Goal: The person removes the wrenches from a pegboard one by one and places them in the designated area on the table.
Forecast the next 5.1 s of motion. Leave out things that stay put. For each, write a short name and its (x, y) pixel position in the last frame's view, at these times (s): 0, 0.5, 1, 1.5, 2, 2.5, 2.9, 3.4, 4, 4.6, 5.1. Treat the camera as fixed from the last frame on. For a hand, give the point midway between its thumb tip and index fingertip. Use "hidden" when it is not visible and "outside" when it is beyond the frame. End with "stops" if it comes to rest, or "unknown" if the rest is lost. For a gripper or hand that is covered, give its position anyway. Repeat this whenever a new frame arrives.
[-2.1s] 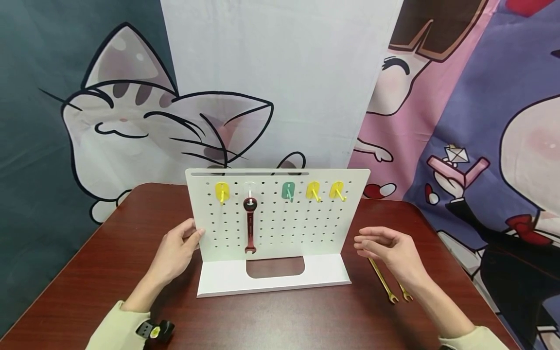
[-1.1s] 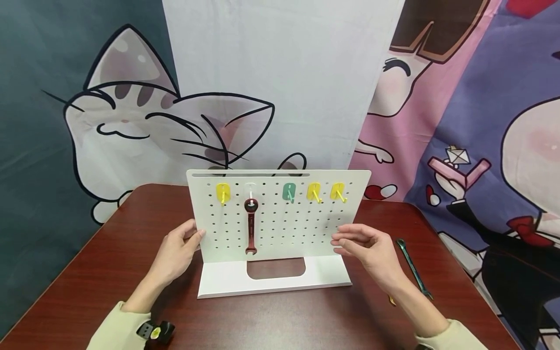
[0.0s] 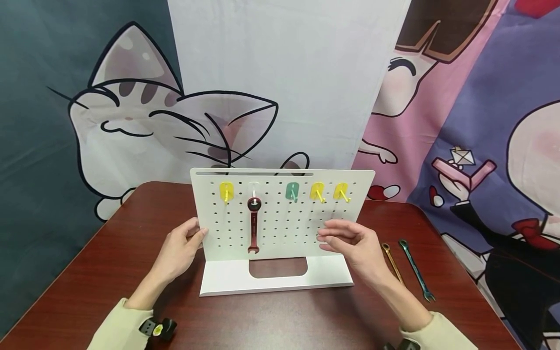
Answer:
right hand: (325, 234) (318, 233) (312, 233) (305, 233) (300, 233) (294, 234) (287, 233) (280, 233) (271, 231) (262, 231) (256, 232)

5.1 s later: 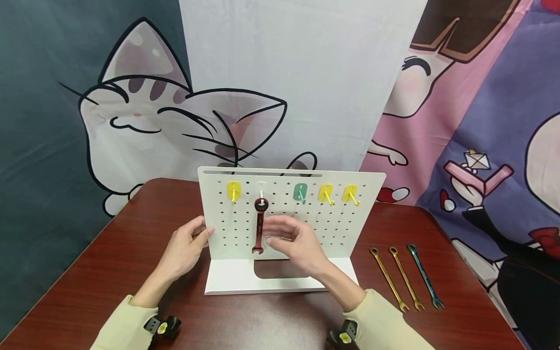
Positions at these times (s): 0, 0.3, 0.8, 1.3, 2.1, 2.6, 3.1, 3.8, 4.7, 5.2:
red combination wrench: (260, 227) (259, 227) (260, 232) (261, 237) (260, 244) (260, 248) (259, 251) (266, 251) (292, 257) (301, 259)
right hand: (263, 232) (259, 233) (256, 236) (257, 239) (256, 243) (255, 246) (253, 245) (259, 250) (288, 249) (297, 250)

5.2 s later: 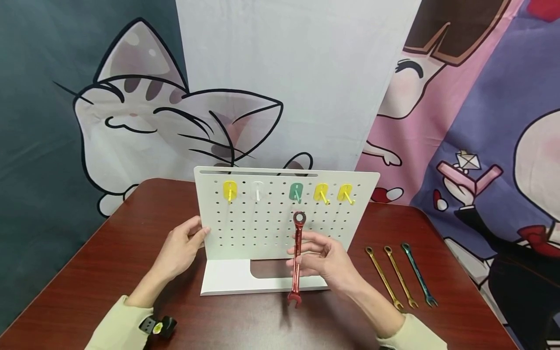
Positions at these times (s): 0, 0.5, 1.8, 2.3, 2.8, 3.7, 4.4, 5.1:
red combination wrench: (297, 258) (307, 260) (327, 265) (333, 267) (339, 270) (350, 273) (356, 274) (362, 275)
right hand: (293, 249) (302, 252) (322, 258) (328, 258) (334, 261) (345, 263) (351, 263) (357, 264)

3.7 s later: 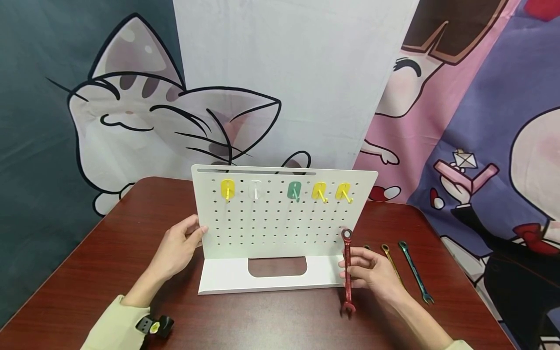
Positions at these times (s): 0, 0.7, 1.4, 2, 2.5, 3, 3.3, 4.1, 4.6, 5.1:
red combination wrench: (348, 271) (354, 273) (359, 273) (367, 274) (372, 274) (371, 275) (368, 275) stops
right hand: (343, 262) (349, 261) (355, 263) (363, 263) stops

